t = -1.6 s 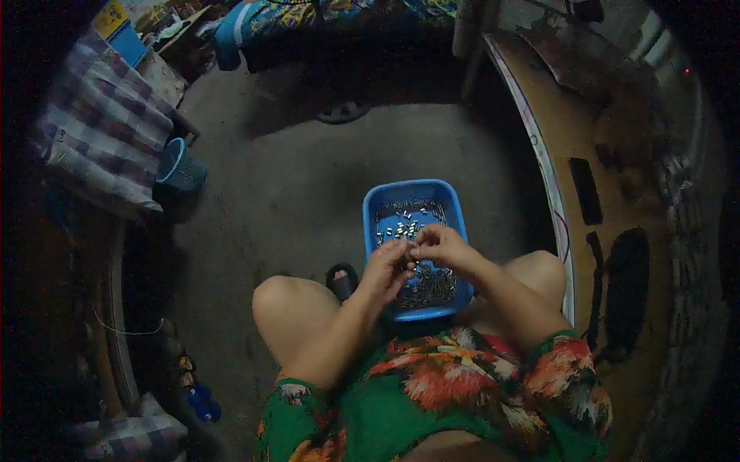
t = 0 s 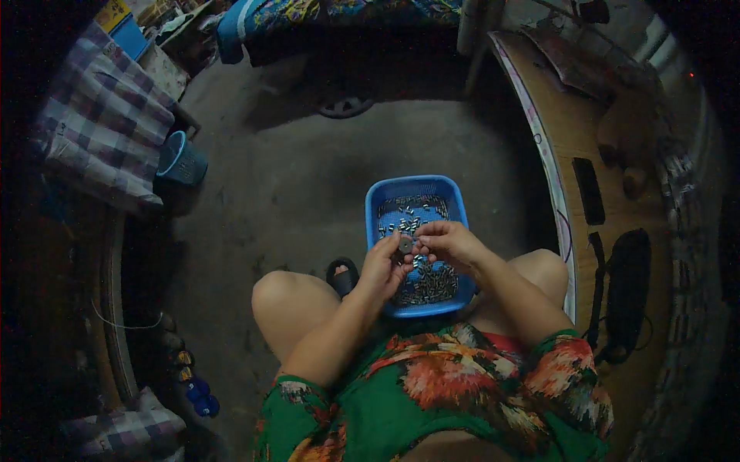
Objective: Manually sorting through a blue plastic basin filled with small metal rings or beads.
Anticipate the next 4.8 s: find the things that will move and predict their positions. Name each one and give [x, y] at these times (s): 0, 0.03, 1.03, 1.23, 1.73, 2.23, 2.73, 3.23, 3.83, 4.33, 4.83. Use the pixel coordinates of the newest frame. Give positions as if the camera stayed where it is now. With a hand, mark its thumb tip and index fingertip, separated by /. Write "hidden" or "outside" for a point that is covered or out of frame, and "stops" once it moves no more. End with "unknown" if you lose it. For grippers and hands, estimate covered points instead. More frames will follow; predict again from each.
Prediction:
right hand: [422, 234]/[418, 236] [421, 235]/[418, 236] [415, 249]/[416, 244] [415, 246]/[417, 243] [428, 232]/[422, 231] [424, 237]/[420, 237] [422, 236]/[421, 235] [415, 249]/[414, 244] [414, 249]/[416, 243] [424, 238]/[422, 233] [424, 240]/[419, 241]

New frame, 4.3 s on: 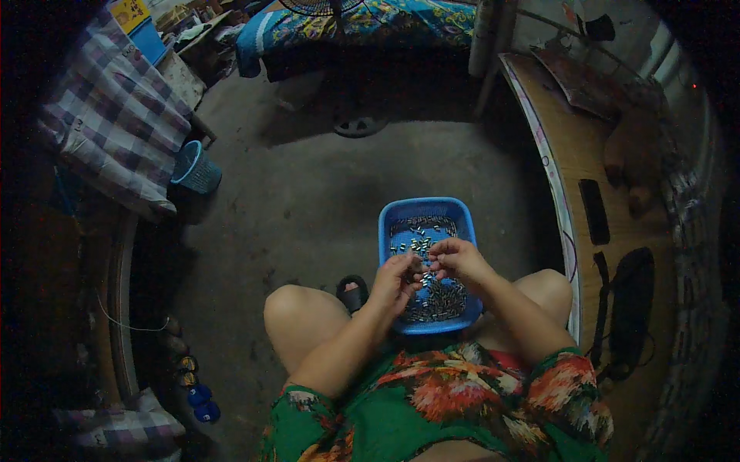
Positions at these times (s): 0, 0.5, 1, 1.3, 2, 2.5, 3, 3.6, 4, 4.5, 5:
right hand: [435, 258]/[432, 253] [434, 259]/[430, 261] [432, 259]/[428, 261] [433, 256]/[428, 253] [424, 266]/[425, 265] [424, 269]/[425, 266] [425, 269]/[427, 266] [431, 265]/[433, 259] [430, 259]/[427, 255] [424, 268]/[422, 263] [424, 267]/[423, 259]

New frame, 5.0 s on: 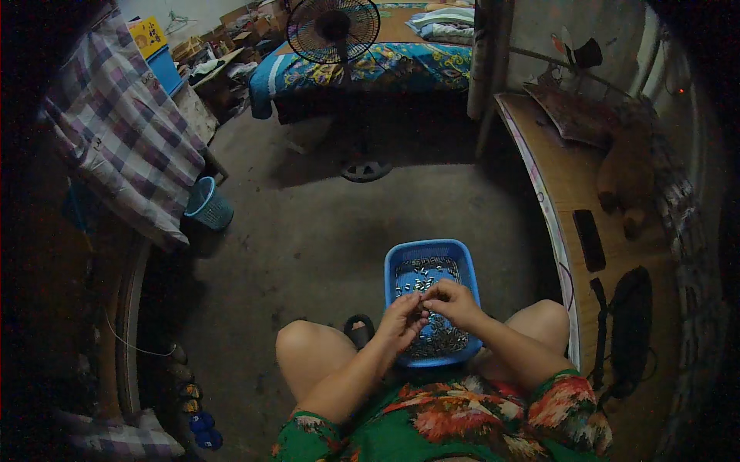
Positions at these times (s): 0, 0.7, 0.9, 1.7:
right hand: [426, 305]/[426, 298] [440, 291]/[436, 286] [438, 293]/[435, 291] [430, 301]/[429, 300]

